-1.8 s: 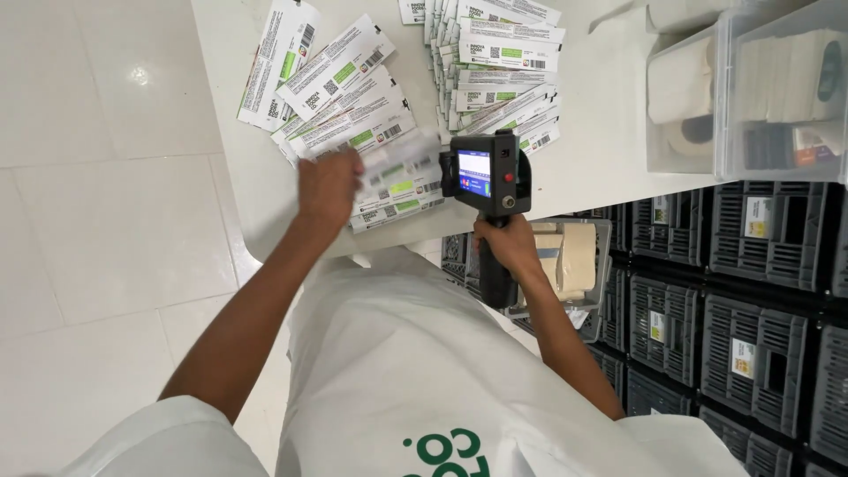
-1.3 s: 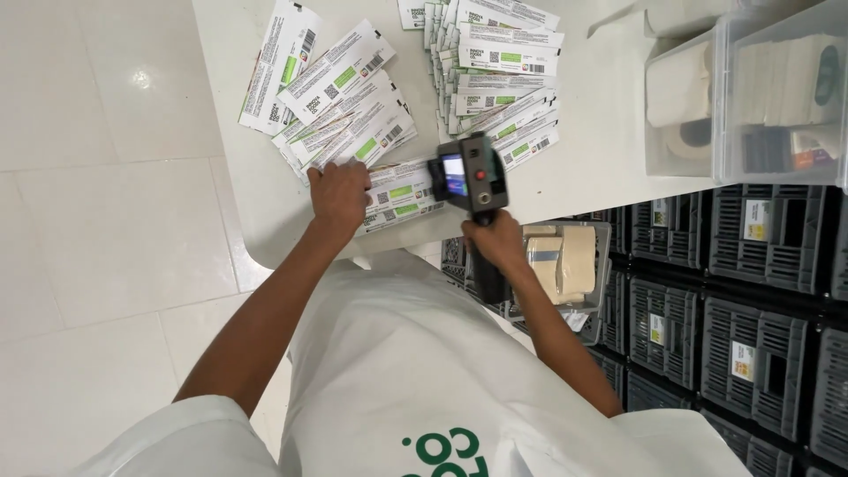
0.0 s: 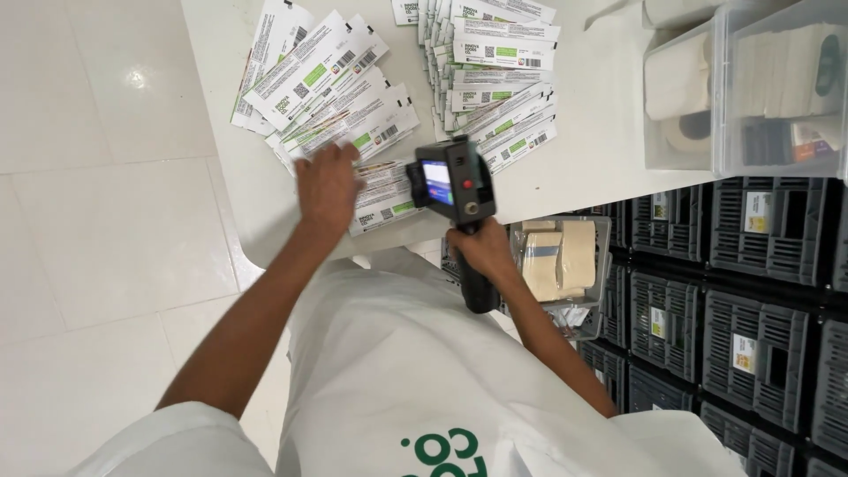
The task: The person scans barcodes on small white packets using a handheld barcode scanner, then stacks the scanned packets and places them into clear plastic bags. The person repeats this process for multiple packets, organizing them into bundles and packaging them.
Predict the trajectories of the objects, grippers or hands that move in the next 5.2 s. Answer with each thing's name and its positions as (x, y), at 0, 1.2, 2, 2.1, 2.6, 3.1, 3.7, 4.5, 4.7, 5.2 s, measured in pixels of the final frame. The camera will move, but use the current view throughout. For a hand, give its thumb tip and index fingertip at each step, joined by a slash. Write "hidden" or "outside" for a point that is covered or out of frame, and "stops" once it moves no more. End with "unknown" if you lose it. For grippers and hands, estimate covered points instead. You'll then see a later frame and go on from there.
black handheld scanner with screen: (457, 189) (511, 190) (491, 189) (469, 191) (482, 184) (440, 193) (502, 181) (478, 178) (466, 185) (479, 181)
white and green packet: (387, 195) (397, 182) (356, 128) (348, 126) (348, 126) hidden hidden hidden hidden hidden
white and green packet: hidden hidden (387, 191) (387, 191) (391, 188) (357, 140) hidden hidden hidden hidden
white and green packet: hidden hidden hidden hidden hidden (384, 191) (360, 131) hidden hidden hidden
white and green packet: hidden hidden hidden hidden hidden hidden (396, 185) (386, 176) (361, 134) (351, 130)
left hand: (356, 181)/(352, 162) (364, 199)/(368, 189) (331, 148)/(316, 125) (337, 158)/(321, 126) (365, 198)/(363, 194) (365, 198)/(361, 181) (364, 197)/(363, 192) (360, 190)/(360, 182) (330, 162)/(328, 143) (358, 182)/(355, 178)
right hand: (446, 235)/(453, 244) (487, 233)/(491, 231) (469, 238)/(477, 237) (456, 239)/(462, 239) (469, 230)/(474, 237) (435, 239)/(440, 247) (474, 229)/(477, 236) (462, 223)/(466, 233) (451, 233)/(458, 239) (463, 226)/(468, 235)

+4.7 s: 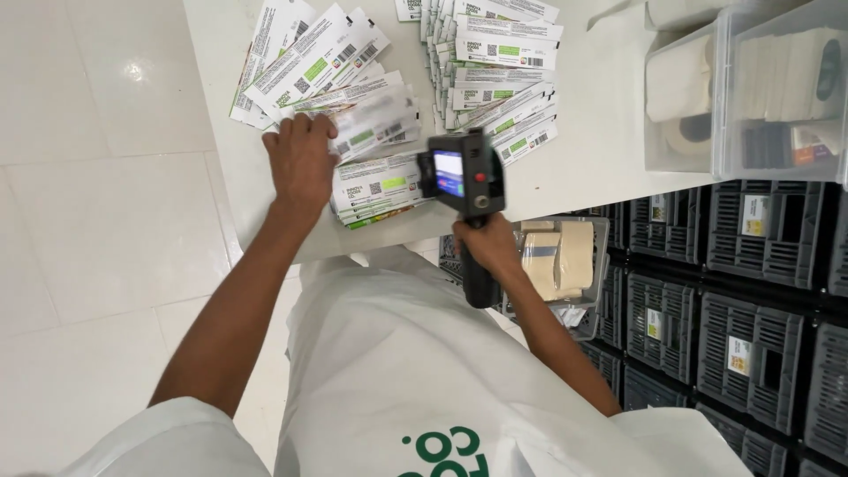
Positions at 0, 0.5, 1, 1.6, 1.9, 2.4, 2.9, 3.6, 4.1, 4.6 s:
black handheld scanner with screen: (466, 183) (480, 179) (467, 178) (440, 186) (467, 178) (479, 181) (464, 182) (498, 180) (435, 190) (459, 182)
white and green packet: (384, 183) (387, 167) (359, 131) hidden hidden hidden hidden hidden hidden hidden
white and green packet: hidden hidden (391, 182) (354, 140) hidden hidden hidden hidden hidden hidden
white and green packet: hidden hidden hidden (383, 189) (368, 137) (354, 130) hidden hidden hidden hidden
white and green packet: hidden hidden hidden hidden (387, 187) (384, 162) (354, 135) hidden hidden hidden
white and green packet: hidden hidden hidden hidden hidden (391, 194) (390, 189) (394, 179) (355, 137) hidden
white and green packet: hidden hidden hidden hidden hidden hidden hidden hidden (380, 191) (361, 129)
left hand: (330, 157)/(329, 139) (358, 178)/(355, 174) (361, 190)/(361, 181) (359, 198)/(357, 187) (339, 166)/(335, 150) (350, 177)/(345, 170) (361, 201)/(354, 162) (364, 201)/(362, 197) (361, 196)/(359, 183) (335, 162)/(335, 155)
right hand: (451, 231)/(458, 237) (463, 224)/(468, 233) (454, 226)/(460, 235) (440, 231)/(447, 237) (450, 227)/(458, 235) (458, 221)/(468, 228) (455, 227)/(461, 237) (474, 227)/(477, 230) (427, 236)/(435, 246) (446, 231)/(454, 239)

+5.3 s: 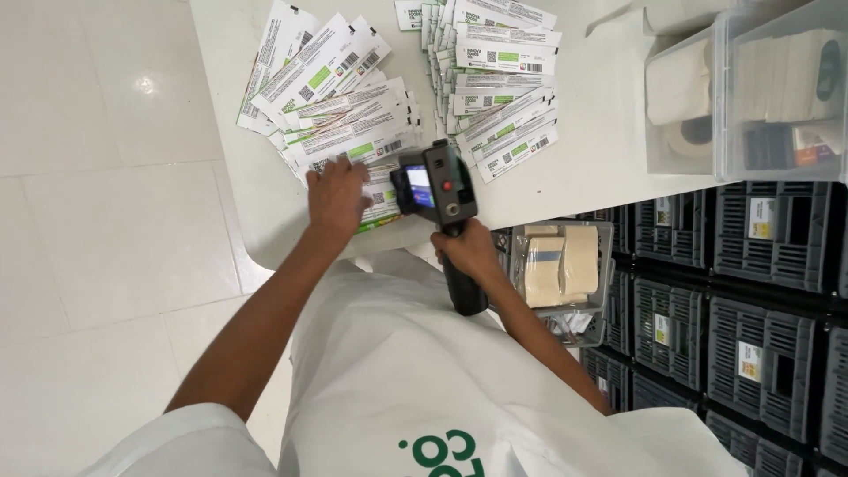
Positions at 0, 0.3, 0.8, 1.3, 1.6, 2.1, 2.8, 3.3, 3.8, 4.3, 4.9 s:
black handheld scanner with screen: (439, 192) (470, 183) (455, 191) (445, 191) (465, 186) (439, 193) (441, 194) (460, 189) (481, 188) (476, 188) (441, 196)
white and green packet: (382, 195) (391, 182) (364, 148) hidden hidden hidden hidden hidden hidden hidden hidden
white and green packet: hidden hidden (391, 196) (330, 89) (330, 89) (330, 89) hidden hidden hidden hidden hidden
white and green packet: hidden hidden hidden (381, 199) (393, 191) (364, 140) hidden hidden hidden hidden hidden
white and green packet: hidden hidden hidden hidden hidden (383, 196) (328, 62) (328, 62) (328, 62) (328, 62) hidden
white and green packet: hidden hidden hidden hidden hidden hidden (382, 199) (370, 150) (358, 136) hidden hidden
white and green packet: hidden hidden hidden hidden hidden hidden hidden (386, 197) (385, 167) (369, 153) hidden
left hand: (364, 202)/(364, 184) (362, 198)/(362, 186) (360, 205)/(362, 199) (360, 182)/(358, 162) (364, 201)/(363, 196) (359, 203)/(357, 190) (368, 198)/(363, 180) (335, 172)/(333, 155) (354, 176)/(353, 171) (367, 208)/(369, 202) (365, 169)/(363, 152)
right hand: (434, 241)/(440, 248) (457, 229)/(462, 238) (450, 236)/(456, 248) (439, 239)/(445, 251) (456, 232)/(463, 242) (439, 238)/(444, 246) (438, 241)/(445, 248) (450, 234)/(457, 248) (465, 232)/(469, 241) (463, 234)/(468, 243) (436, 245)/(444, 255)

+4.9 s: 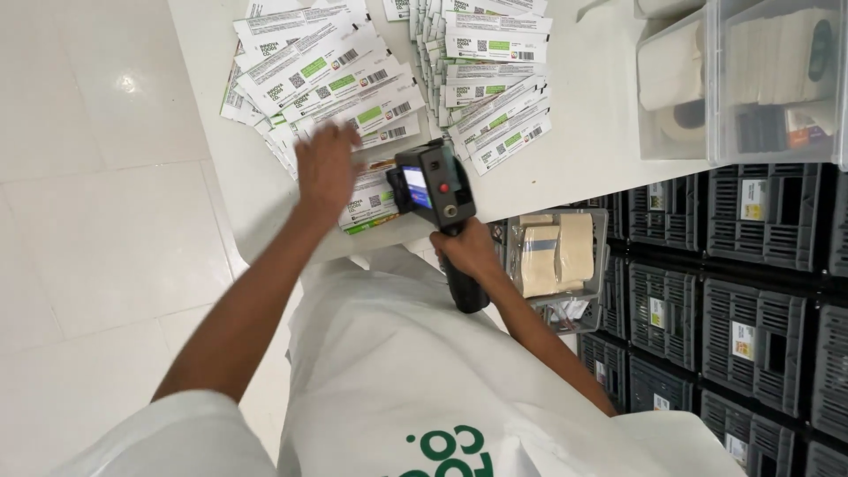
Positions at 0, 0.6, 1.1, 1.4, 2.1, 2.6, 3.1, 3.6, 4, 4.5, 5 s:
black handheld scanner with screen: (435, 192) (446, 189) (471, 186) (438, 192) (456, 188) (434, 197) (479, 188) (496, 185) (498, 184) (503, 183) (518, 180)
white and green packet: (374, 199) (357, 132) (346, 128) hidden hidden hidden hidden hidden hidden hidden hidden
white and green packet: hidden (377, 197) (373, 156) (348, 141) (348, 141) hidden hidden hidden hidden hidden hidden
white and green packet: hidden hidden (385, 199) (381, 198) (385, 197) (345, 130) hidden hidden hidden hidden hidden
white and green packet: hidden hidden hidden hidden hidden (378, 196) (359, 144) stops
stack of white and green packets: hidden hidden hidden hidden hidden (384, 213) (384, 213) (398, 187) (401, 187) stops
left hand: (356, 167)/(354, 148) (338, 171)/(332, 158) (334, 174)/(333, 167) (358, 205)/(356, 199) (355, 206)/(354, 199) (357, 200)/(355, 185) (370, 194)/(363, 179) (367, 190)/(367, 184) (360, 193)/(367, 172) (370, 198)/(385, 171) (370, 200)/(373, 186)
right hand: (432, 242)/(439, 251) (437, 234)/(448, 245) (459, 230)/(463, 240) (440, 238)/(445, 250) (451, 233)/(457, 242) (432, 242)/(437, 251) (461, 234)/(463, 239) (475, 233)/(476, 234) (475, 232)/(477, 231) (481, 229)/(483, 228) (493, 224)/(494, 221)

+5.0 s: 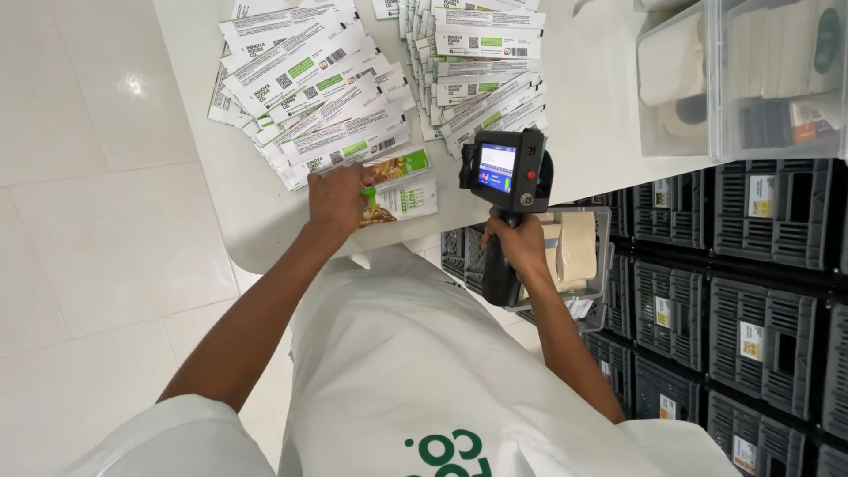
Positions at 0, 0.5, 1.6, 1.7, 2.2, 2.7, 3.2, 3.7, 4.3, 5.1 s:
black handheld scanner with screen: (509, 180) (499, 180) (442, 180) (437, 180) (480, 172) (463, 178) (446, 179) (419, 189) (474, 176) (447, 181)
stack of white and green packets: (388, 186) (380, 184) (379, 208) (379, 208) (389, 193) (381, 185) (379, 188) (368, 193) stops
white and green packet: hidden (377, 177) (340, 125) (326, 129) (326, 129) (326, 129) (326, 129) hidden hidden hidden
white and green packet: hidden hidden hidden hidden hidden (379, 174) (376, 172) (341, 135) hidden hidden
white and green packet: hidden hidden hidden hidden hidden hidden hidden (367, 182) (373, 149) hidden
white and green packet: hidden hidden hidden hidden hidden hidden hidden hidden (375, 182) (352, 130)
left hand: (361, 201)/(364, 187) (379, 211)/(377, 191) (319, 157)/(308, 124) (375, 204)/(357, 165) (374, 209)/(359, 186) (357, 180)/(356, 155) (351, 187)/(350, 182) (351, 195)/(348, 179) (342, 166)/(342, 152) (320, 159)/(320, 141)
right hand: (484, 225)/(485, 221) (478, 226)/(479, 218) (437, 224)/(443, 226) (431, 228)/(439, 229) (461, 221)/(462, 214) (449, 230)/(455, 230) (440, 223)/(451, 224) (421, 233)/(426, 237) (454, 225)/(461, 230) (443, 226)/(449, 230)

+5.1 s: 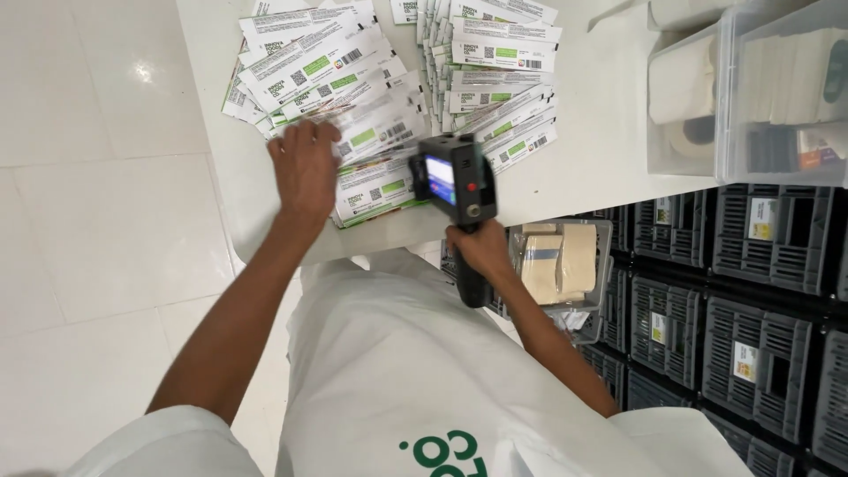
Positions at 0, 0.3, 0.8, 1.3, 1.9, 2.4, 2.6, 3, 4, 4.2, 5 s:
black handheld scanner with screen: (456, 188) (445, 190) (429, 196) (432, 196) (433, 194) (463, 188) (434, 195) (453, 189) (468, 181) (463, 183) (488, 184)
white and green packet: hidden hidden hidden hidden (375, 195) (364, 146) (350, 145) hidden hidden hidden hidden
white and green packet: hidden hidden hidden hidden hidden (384, 193) (380, 195) (361, 139) hidden hidden hidden
white and green packet: hidden hidden hidden hidden hidden hidden hidden hidden (389, 177) (364, 139) hidden
white and green packet: hidden hidden hidden hidden hidden hidden hidden hidden hidden (384, 190) (365, 139)
left hand: (331, 159)/(333, 142) (354, 196)/(354, 191) (357, 203)/(354, 190) (366, 198)/(358, 178) (354, 187)/(352, 170) (330, 171)/(326, 151) (359, 200)/(356, 197) (326, 157)/(324, 143) (360, 197)/(360, 192) (330, 169)/(330, 152) (324, 157)/(319, 151)
right hand: (450, 233)/(455, 237) (443, 230)/(451, 237) (431, 236)/(438, 244) (433, 238)/(439, 247) (433, 239)/(440, 247) (456, 232)/(459, 241) (438, 235)/(444, 242) (451, 233)/(457, 242) (460, 226)/(467, 225) (452, 231)/(459, 231) (468, 230)/(473, 232)

